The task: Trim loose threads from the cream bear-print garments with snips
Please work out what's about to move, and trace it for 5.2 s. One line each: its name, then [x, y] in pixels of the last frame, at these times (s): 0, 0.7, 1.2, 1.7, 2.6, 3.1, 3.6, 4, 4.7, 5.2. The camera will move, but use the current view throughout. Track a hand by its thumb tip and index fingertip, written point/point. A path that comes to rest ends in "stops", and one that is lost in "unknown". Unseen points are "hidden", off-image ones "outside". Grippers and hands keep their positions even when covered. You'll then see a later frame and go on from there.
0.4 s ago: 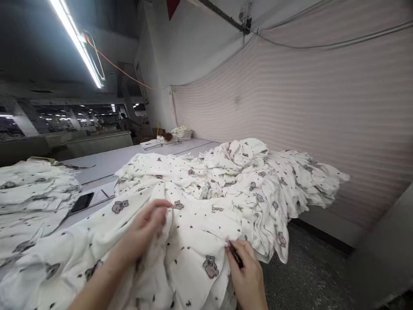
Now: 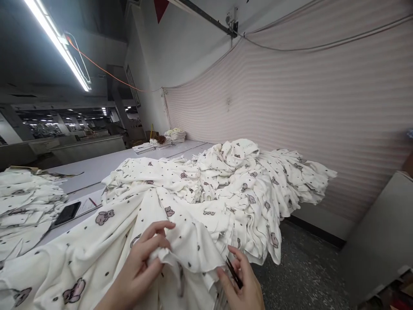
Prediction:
black thread snips: [234, 273] [210, 263] [195, 269] [194, 272] [222, 256] [207, 248] [215, 268] [214, 277] [210, 270] [195, 257]
cream bear-print garment: [174, 258] [156, 269] [153, 264] [149, 263] [161, 252] [166, 247] [161, 248] [158, 259] [159, 256] [154, 249]
left hand: [166, 253]/[172, 256] [171, 268]/[177, 268] [178, 266]/[180, 264] [177, 263]/[178, 271] unknown
right hand: [219, 269]/[226, 250] [203, 262]/[199, 260] [184, 261]/[179, 265] [181, 272]/[175, 265] [210, 252]/[209, 246] [204, 242]/[198, 241] [210, 259]/[210, 236] [206, 278]/[200, 267] [201, 269]/[197, 256] [186, 255]/[186, 241]

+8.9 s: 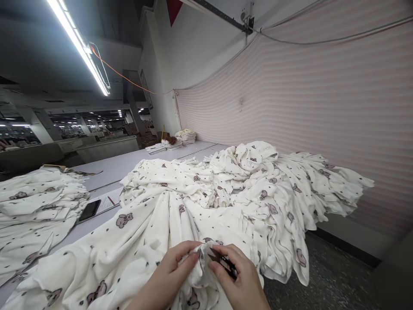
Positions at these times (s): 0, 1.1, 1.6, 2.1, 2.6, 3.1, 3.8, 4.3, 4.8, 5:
black thread snips: [224, 263] [214, 260] [220, 256] [217, 258] [231, 258] [249, 272] [246, 274] [233, 286] [227, 285] [226, 271]
cream bear-print garment: [181, 250] [178, 249] [178, 251] [177, 254] [163, 292] [106, 306] [103, 269] stops
cream bear-print garment: hidden hidden hidden hidden hidden [192, 294] [197, 257] [198, 267] [192, 266] [194, 265]
left hand: [200, 250]/[209, 246] [202, 249]/[203, 264] [201, 250]/[204, 261] [202, 249]/[205, 259] [157, 235]/[159, 245] [124, 234]/[125, 233] [214, 286]/[218, 275] [198, 297]/[205, 296] [195, 285]/[200, 293] [203, 271]/[199, 271]
right hand: [214, 258]/[210, 248] [209, 259]/[204, 253] [210, 254]/[210, 255] [208, 253]/[201, 251] [222, 257]/[220, 254] [244, 273]/[241, 264] [243, 278]/[241, 261] [227, 282]/[222, 282] [220, 288]/[212, 279] [218, 270]/[215, 267]

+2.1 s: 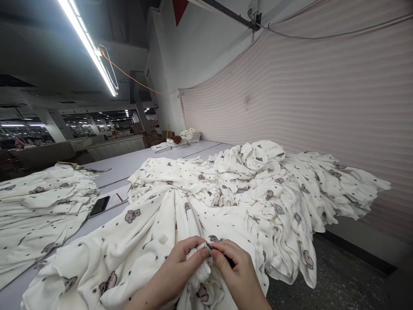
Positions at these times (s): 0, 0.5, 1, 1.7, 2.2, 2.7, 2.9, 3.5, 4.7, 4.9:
black thread snips: [223, 256] [236, 257] [254, 272] [252, 274] [239, 284] [232, 283] [231, 269] [223, 266] [230, 264] [231, 264]
cream bear-print garment: [184, 250] [171, 285] [117, 295] [113, 261] stops
cream bear-print garment: hidden hidden [198, 290] [202, 255] [204, 264] [198, 263] [200, 262] [199, 259] [202, 255] [204, 255]
left hand: [208, 246]/[211, 256] [165, 231]/[166, 240] [133, 229]/[134, 228] [220, 284]/[223, 273] [203, 293]/[211, 292] [201, 281]/[205, 289] [209, 268]/[205, 267] [210, 259]/[210, 256] [216, 256]/[216, 260] [218, 257]/[217, 260]
right hand: [214, 250]/[207, 248] [228, 256]/[226, 252] [249, 272]/[246, 264] [248, 278]/[246, 261] [232, 281]/[227, 280] [225, 285]/[218, 276] [224, 268]/[220, 265] [217, 262]/[211, 255] [218, 261]/[213, 259] [219, 261]/[214, 263]

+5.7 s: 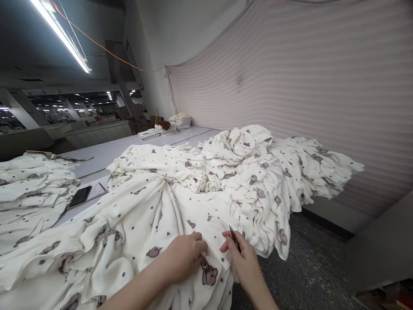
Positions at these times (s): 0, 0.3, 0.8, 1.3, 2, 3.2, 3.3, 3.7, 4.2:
black thread snips: [236, 240] [228, 280] [215, 261] [201, 273] [200, 261] [209, 284] [207, 284] [210, 282] [209, 277]
cream bear-print garment: [181, 245] [175, 259] [169, 261] [169, 258] [165, 255] [169, 261] stops
left hand: [204, 255]/[206, 255] [180, 226]/[180, 232] [173, 273]/[171, 265] [177, 249]/[181, 254] [177, 248]/[178, 255] [169, 270]/[177, 287] [170, 271]/[177, 287] [168, 272]/[173, 287] [170, 268]/[174, 286]
right hand: [228, 235]/[223, 237] [212, 278]/[211, 263] [203, 256]/[199, 254] [188, 267]/[188, 258] [185, 258]/[185, 254] [200, 287]/[195, 273] [198, 284]/[193, 278] [200, 280]/[195, 272] [200, 276]/[195, 273]

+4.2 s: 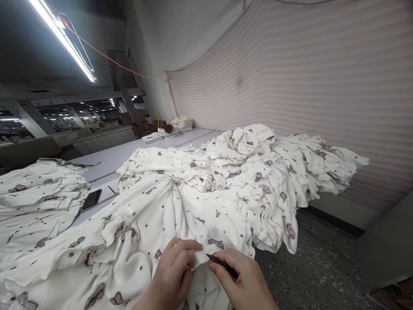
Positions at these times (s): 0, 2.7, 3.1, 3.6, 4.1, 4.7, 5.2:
black thread snips: [223, 265] [200, 293] [173, 302] [150, 302] [151, 286] [146, 295] outside
cream bear-print garment: [184, 250] [122, 283] [102, 297] [89, 296] [83, 291] [85, 288] [82, 289]
left hand: [186, 257]/[192, 271] [159, 287]/[163, 292] [128, 296]/[132, 305] [130, 287]/[145, 276] [126, 282]/[140, 277] [126, 284]/[141, 279] [112, 290]/[116, 300]
right hand: [214, 264]/[209, 262] [183, 281]/[184, 268] [163, 301]/[164, 277] [145, 294]/[141, 284] [137, 282]/[145, 276] [132, 288]/[136, 285] outside

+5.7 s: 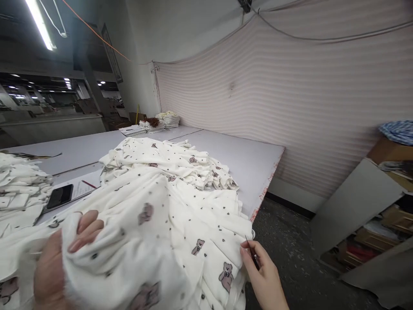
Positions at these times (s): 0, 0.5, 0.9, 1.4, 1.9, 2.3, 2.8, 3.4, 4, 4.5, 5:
black thread snips: [253, 255] [259, 275] [217, 284] [245, 270] [245, 282] [248, 269] [239, 255] [245, 250] [251, 244] [262, 260] [257, 241]
cream bear-print garment: [123, 254] [105, 254] stops
cream bear-print garment: [206, 254] [197, 250] [179, 256] [189, 257] [191, 257] [195, 253] [197, 247] [199, 244] [204, 248] [206, 245] [200, 248]
left hand: [100, 216]/[101, 231] [215, 254]/[227, 252] [187, 237]/[185, 245] [215, 296]/[216, 283] [210, 279]/[223, 279] [214, 272]/[225, 271] [231, 247]/[226, 250] [236, 243]/[234, 250] [233, 232]/[231, 238] [251, 254]/[248, 244] [236, 256]/[237, 251]
right hand: [238, 249]/[238, 248] [244, 262]/[242, 261] [217, 298]/[209, 271] [238, 272]/[230, 267] [237, 289]/[229, 287] [237, 275]/[230, 265] [233, 255]/[227, 250] [234, 253]/[226, 248] [246, 243]/[238, 244] [255, 252]/[243, 255] [249, 241]/[245, 243]

